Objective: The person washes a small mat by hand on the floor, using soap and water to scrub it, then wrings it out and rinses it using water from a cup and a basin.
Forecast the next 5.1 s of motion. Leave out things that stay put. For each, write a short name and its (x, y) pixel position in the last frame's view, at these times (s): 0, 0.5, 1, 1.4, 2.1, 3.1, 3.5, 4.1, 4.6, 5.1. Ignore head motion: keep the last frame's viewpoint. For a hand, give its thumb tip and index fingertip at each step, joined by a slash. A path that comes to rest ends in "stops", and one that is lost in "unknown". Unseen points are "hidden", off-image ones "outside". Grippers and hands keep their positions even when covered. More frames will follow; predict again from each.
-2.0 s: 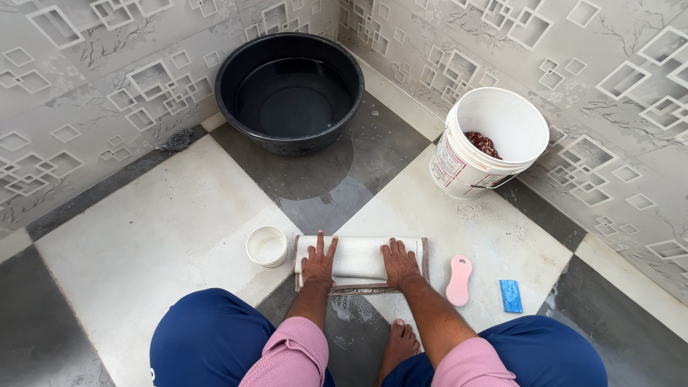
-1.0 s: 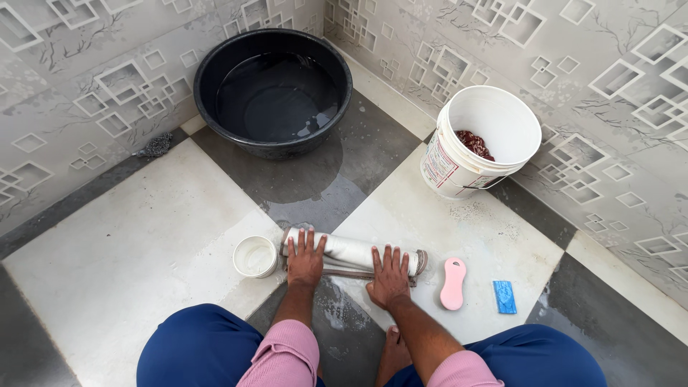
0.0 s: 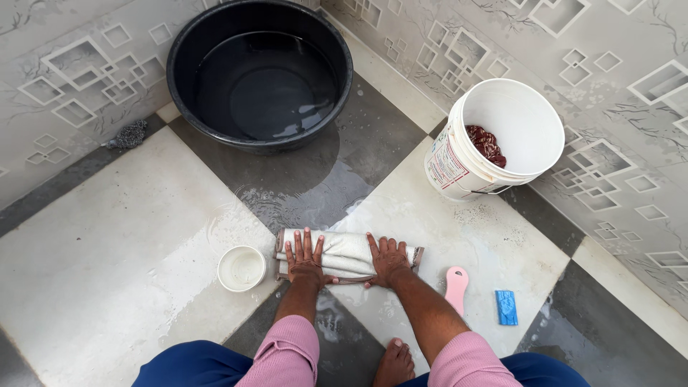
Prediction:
small white mat with brown trim: (347, 256) (346, 253) (336, 254) (336, 259) (343, 252) (391, 212) (398, 208) (395, 216) (401, 214) (406, 212)
left hand: (339, 281)/(321, 234) (333, 265)/(318, 227) (322, 246)/(335, 258) (324, 236)/(336, 252) (319, 237)/(352, 234) (390, 172)/(402, 179) (408, 164)/(415, 176) (410, 188)/(409, 199) (411, 191)/(401, 194) (407, 181)/(405, 182)
right hand: (365, 291)/(372, 233) (363, 275)/(371, 238) (348, 268)/(354, 266) (329, 288)/(357, 256) (349, 258)/(340, 261) (401, 198)/(385, 222) (407, 207)/(387, 231) (382, 241)/(387, 232) (390, 254)/(407, 218) (462, 196)/(419, 229)

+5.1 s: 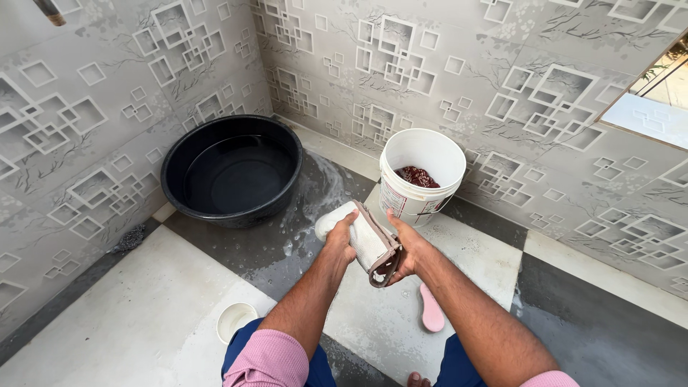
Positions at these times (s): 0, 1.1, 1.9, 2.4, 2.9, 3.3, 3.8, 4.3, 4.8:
small white mat with brown trim: (361, 235) (364, 226) (357, 220) (357, 206) (366, 208) (352, 198) (348, 206) (354, 222) (363, 217)
left hand: (356, 212)/(357, 215) (360, 202)/(371, 211) (326, 222)/(359, 218) (321, 217)/(350, 194) (338, 199)/(357, 188) (332, 186)/(347, 181) (337, 188)/(355, 190) (343, 201)/(354, 203) (360, 193)/(371, 205)
right hand: (391, 208)/(375, 246) (389, 210)/(389, 216) (388, 203)/(387, 215) (397, 192)/(392, 189) (413, 197)/(396, 209) (411, 189)/(386, 209) (380, 238)/(379, 228) (375, 253)/(393, 205) (372, 268)/(388, 226)

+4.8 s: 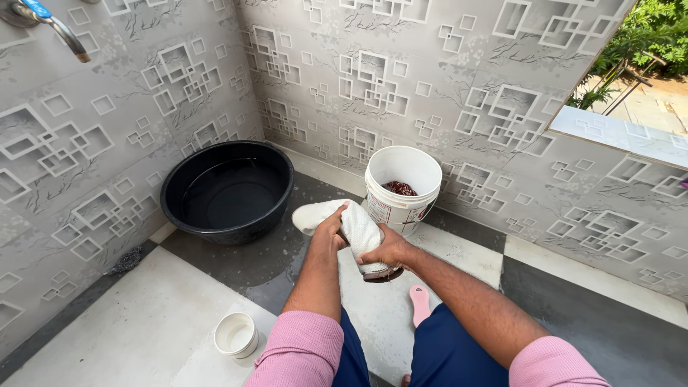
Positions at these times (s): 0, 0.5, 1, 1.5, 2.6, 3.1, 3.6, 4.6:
small white mat with brown trim: (350, 221) (346, 220) (346, 227) (346, 223) (352, 231) (351, 238) (353, 238) (354, 244)
left hand: (347, 201)/(357, 212) (344, 204)/(347, 216) (345, 209)/(355, 215) (348, 206)/(351, 213) (357, 186)/(339, 178) (356, 186)/(361, 189) (368, 189)/(360, 178) (363, 190)/(360, 194)
right hand: (360, 263)/(373, 227) (367, 262)/(381, 234) (359, 263)/(376, 234) (368, 208)/(367, 222) (359, 200)/(362, 185) (379, 183)/(365, 187) (375, 188)/(366, 182) (372, 192)/(363, 196)

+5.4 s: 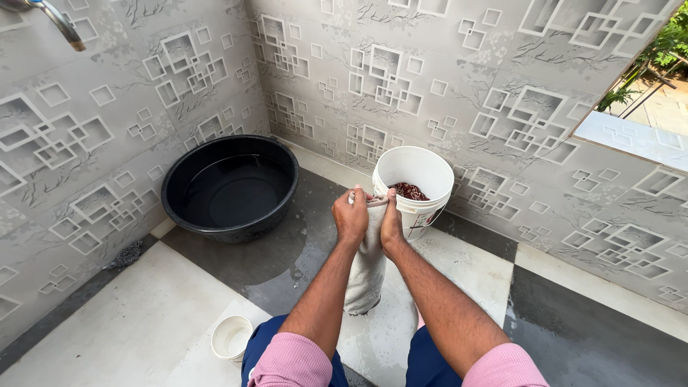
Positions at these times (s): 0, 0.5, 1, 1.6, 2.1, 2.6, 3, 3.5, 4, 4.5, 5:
small white mat with brown trim: (367, 255) (365, 250) (354, 254) (350, 254) (359, 262) (367, 257) (362, 248) (356, 249) (353, 245) (361, 239) (371, 241)
left hand: (359, 186)/(368, 197) (392, 200)/(359, 169) (399, 213)/(383, 190) (379, 201)/(374, 202) (370, 190)/(366, 200) (390, 183)/(342, 161) (387, 201)/(349, 184) (383, 203)/(358, 186) (384, 194)/(362, 192) (389, 190)/(374, 192) (384, 185)/(374, 182)
right hand: (395, 192)/(373, 201) (383, 194)/(367, 195) (396, 179)/(350, 188) (379, 193)/(357, 200) (377, 189)/(360, 199) (391, 182)/(359, 189) (392, 182)/(365, 189) (384, 188)/(356, 189) (385, 190)/(358, 189) (389, 183)/(363, 188) (407, 185)/(374, 184)

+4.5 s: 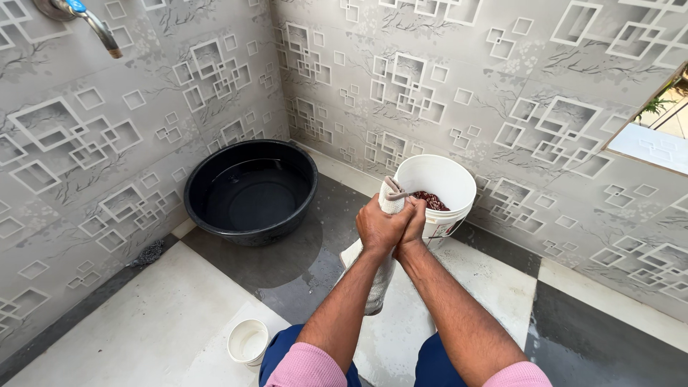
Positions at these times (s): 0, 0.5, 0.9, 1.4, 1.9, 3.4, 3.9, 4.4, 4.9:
small white mat with brown trim: (381, 253) (390, 255) (394, 243) (375, 242) (377, 244) (378, 235) stops
left hand: (412, 204)/(396, 205) (407, 199)/(397, 195) (427, 216)/(383, 194) (396, 199)/(375, 201) (409, 205)/(394, 202) (394, 197)/(371, 208) (420, 219)/(365, 188) (411, 213)/(385, 196) (397, 192)/(386, 201)
right hand: (412, 197)/(384, 201) (430, 200)/(396, 197) (441, 196)/(410, 187) (410, 193)/(388, 192) (419, 194)/(388, 190) (403, 189)/(385, 198) (423, 188)/(382, 187) (396, 184)/(364, 193) (400, 183)/(380, 185)

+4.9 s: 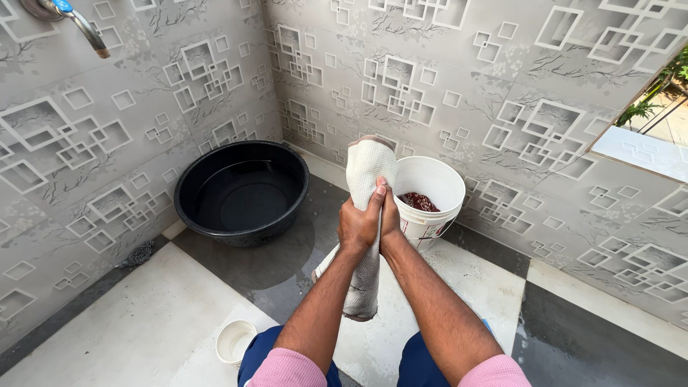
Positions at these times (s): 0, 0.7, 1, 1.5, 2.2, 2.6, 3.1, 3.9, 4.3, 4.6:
small white mat with brown trim: (363, 230) (366, 231) (365, 231) (366, 225) (359, 225) (362, 220) (367, 211) stops
left hand: (382, 190)/(373, 199) (372, 190)/(375, 196) (367, 193)/(365, 196) (387, 203)/(370, 198) (364, 188)/(350, 188) (378, 191)/(355, 186) (390, 207)/(352, 186) (385, 197)/(370, 200) (386, 191)/(373, 195) (382, 193)/(372, 193)
right hand: (385, 181)/(368, 183) (382, 183)/(369, 192) (381, 191)/(376, 190) (396, 198)/(371, 193) (382, 191)/(363, 204) (390, 197)/(363, 200) (400, 190)/(367, 187) (395, 186)/(372, 195) (400, 184)/(374, 185) (395, 199)/(380, 195)

